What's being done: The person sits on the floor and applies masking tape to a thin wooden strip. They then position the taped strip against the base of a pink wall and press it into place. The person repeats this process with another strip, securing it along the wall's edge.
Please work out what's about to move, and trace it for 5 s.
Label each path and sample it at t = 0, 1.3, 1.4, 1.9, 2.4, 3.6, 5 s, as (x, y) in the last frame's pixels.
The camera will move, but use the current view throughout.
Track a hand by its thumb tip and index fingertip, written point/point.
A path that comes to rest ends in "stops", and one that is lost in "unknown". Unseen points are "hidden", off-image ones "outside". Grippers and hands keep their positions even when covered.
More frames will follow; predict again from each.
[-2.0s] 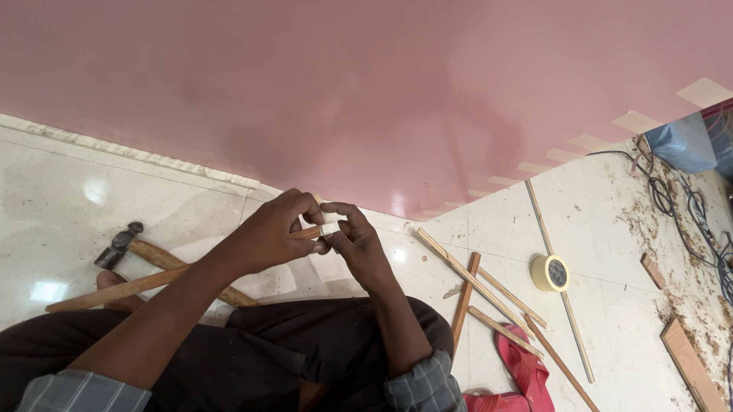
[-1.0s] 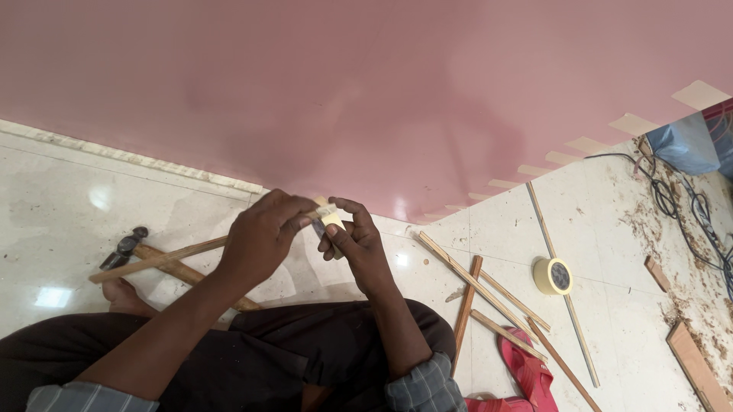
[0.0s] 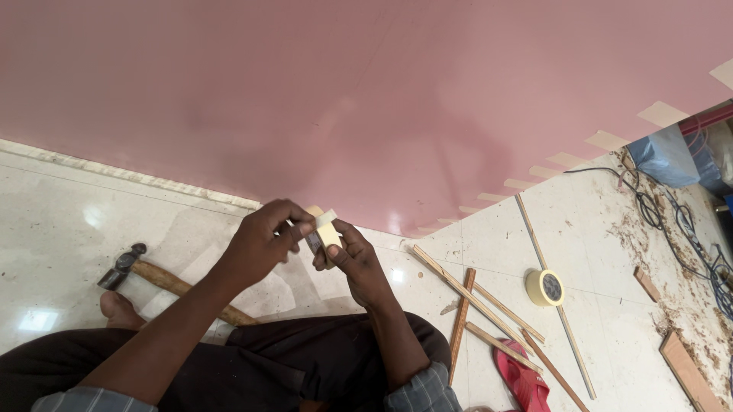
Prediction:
thin wooden strip with masking tape wrapping: (243, 270) (253, 243) (251, 243) (240, 249) (243, 246) (250, 244) (245, 235)
left hand: (312, 235)/(311, 217) (285, 218)/(290, 204) (285, 215)/(292, 206) (284, 216)/(295, 203) (292, 220)/(294, 212) (288, 216)/(289, 203) (274, 208)/(280, 203)
right hand: (331, 245)/(323, 222) (340, 244)/(329, 214) (341, 246)/(330, 215) (345, 248)/(335, 215) (348, 253)/(336, 217) (344, 246)/(334, 233) (345, 246)/(334, 234)

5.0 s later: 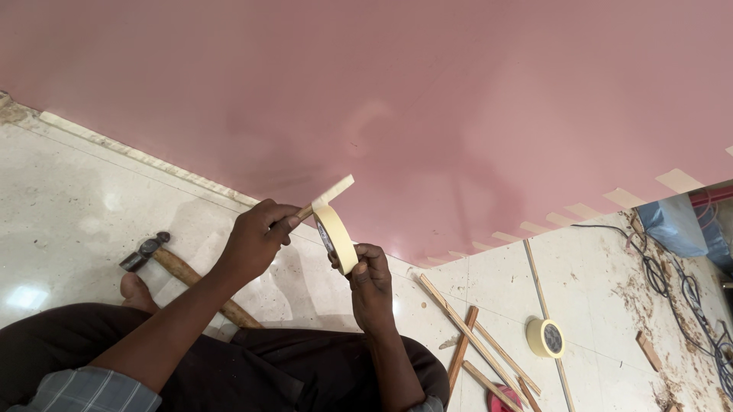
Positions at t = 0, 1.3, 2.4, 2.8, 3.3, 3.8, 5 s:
thin wooden strip with masking tape wrapping: (267, 240) (261, 240) (251, 242) (269, 243) (279, 237) (289, 240) (305, 238)
narrow cream masking tape roll: (336, 239) (335, 247) (328, 246) (329, 249) (336, 250) (348, 248) (349, 254)
left hand: (299, 219)/(303, 215) (306, 220)/(305, 219) (301, 217)/(301, 214) (306, 232)/(304, 219) (306, 221)/(308, 213) (307, 235)/(314, 219) (311, 237)/(318, 225)
right hand: (361, 264)/(351, 251) (355, 267)/(333, 259) (343, 266)/(326, 263) (346, 270)/(326, 258) (356, 265)/(326, 262) (368, 262)/(343, 261) (373, 274)/(344, 283)

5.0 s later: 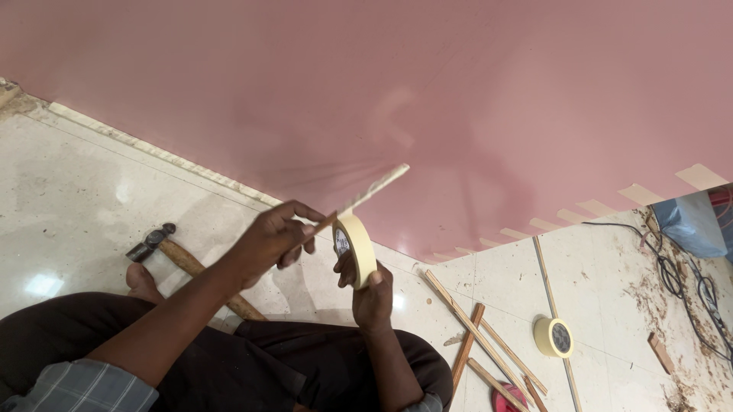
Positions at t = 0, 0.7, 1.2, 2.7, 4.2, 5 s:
thin wooden strip with masking tape wrapping: (309, 233) (305, 232) (304, 233) (302, 228) (286, 233) (304, 241)
narrow cream masking tape roll: (354, 251) (349, 249) (350, 255) (334, 267) stops
left hand: (316, 232)/(323, 220) (310, 223)/(321, 216) (313, 231)/(322, 219) (308, 223)/(311, 212) (307, 222)/(308, 220) (313, 243)/(311, 234)
right hand: (378, 271)/(348, 280) (371, 273)/(345, 272) (369, 267)/(344, 285) (352, 286)/(327, 291) (350, 277)/(328, 297) (356, 278)/(331, 296)

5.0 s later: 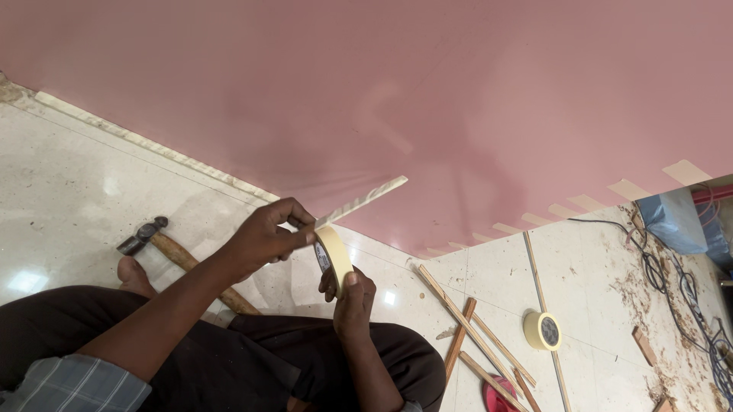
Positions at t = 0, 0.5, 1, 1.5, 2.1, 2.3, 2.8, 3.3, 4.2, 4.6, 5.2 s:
thin wooden strip with masking tape wrapping: (302, 235) (299, 233) (297, 256) (295, 258) (293, 258) (298, 255) (303, 254) (312, 265) (324, 276) (326, 274) (332, 263)
narrow cream masking tape roll: (333, 260) (330, 275) (306, 316) (291, 333) (306, 321) (310, 326) (307, 322) (310, 324) (318, 322) (319, 316) (322, 314)
left hand: (312, 236)/(310, 228) (295, 233)/(306, 222) (288, 281)/(292, 262) (276, 272)/(278, 272) (282, 287)/(282, 266) (275, 283)/(279, 257) (274, 269)/(285, 259) (287, 292)/(296, 268) (296, 314)/(307, 282) (286, 296)/(297, 279) (288, 299)/(304, 271)
right hand: (355, 272)/(329, 289) (350, 292)/(320, 296) (327, 350)/(293, 325) (309, 376)/(279, 339) (322, 364)/(291, 323) (328, 367)/(299, 329) (323, 362)/(294, 323) (324, 368)/(298, 330) (332, 345)/(308, 338) (332, 332)/(310, 312) (333, 333)/(318, 296)

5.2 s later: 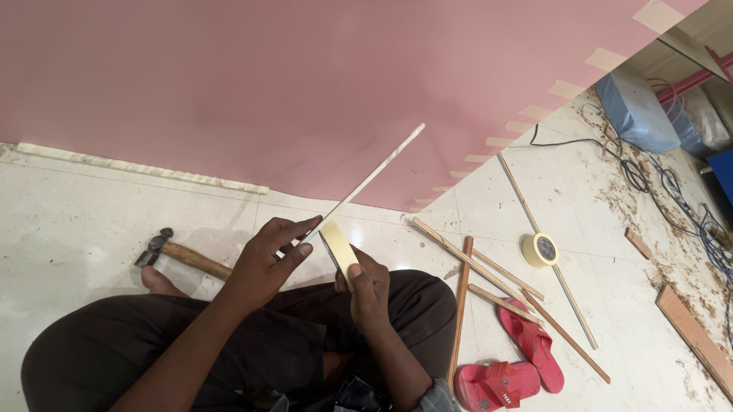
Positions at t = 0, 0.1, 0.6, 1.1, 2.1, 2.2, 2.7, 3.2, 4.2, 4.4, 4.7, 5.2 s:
thin wooden strip with masking tape wrapping: (337, 208) (340, 211) (325, 206) (333, 206) (330, 195) (327, 192) (330, 197) (326, 192) (320, 188) (323, 187) (345, 189) (327, 174)
narrow cream masking tape roll: (340, 255) (336, 258) (333, 260) (337, 263) (328, 262) (328, 260) (327, 262) (324, 255) (320, 260) (323, 261) (332, 260) (327, 254)
left hand: (308, 245)/(315, 222) (304, 242)/(311, 221) (302, 237)/(308, 234) (299, 236)/(301, 230) (291, 235)/(293, 231) (293, 237)/(293, 232) (293, 238)/(285, 227) (296, 245)/(291, 227) (284, 229)/(289, 231) (295, 240)/(299, 227) (294, 244)/(299, 225) (287, 240)/(291, 225)
right hand: (353, 265)/(333, 244) (351, 265)/(331, 245) (353, 271)/(330, 280) (355, 281)/(329, 255) (356, 281)/(323, 279) (351, 278)/(322, 280) (345, 267)/(327, 286) (347, 262)/(321, 277) (342, 273)/(317, 283) (349, 277)/(320, 278) (354, 279)/(324, 277) (358, 281)/(323, 275)

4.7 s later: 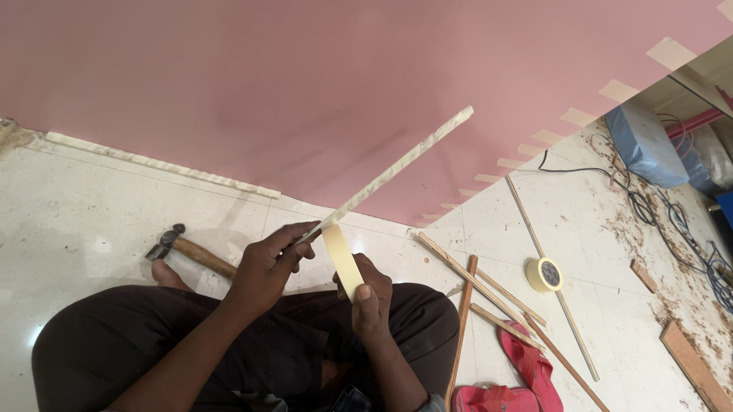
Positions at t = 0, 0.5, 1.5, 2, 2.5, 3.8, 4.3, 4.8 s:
thin wooden strip with masking tape wrapping: (362, 196) (346, 179) (364, 190) (374, 190) (374, 193) (386, 236) hidden hidden
narrow cream masking tape roll: (345, 264) (340, 257) (342, 269) (341, 271) (342, 270) (358, 253) (362, 254) (366, 254)
left hand: (308, 246)/(314, 228) (302, 241)/(306, 227) (319, 255)/(319, 239) (308, 236)/(311, 230) (316, 248)/(317, 237) (305, 246)/(305, 242) unknown
right hand: (366, 284)/(335, 281) (370, 287)/(335, 278) (362, 286)/(335, 288) (360, 291)/(332, 289) (361, 291)/(332, 286) (364, 273)/(372, 246) unknown

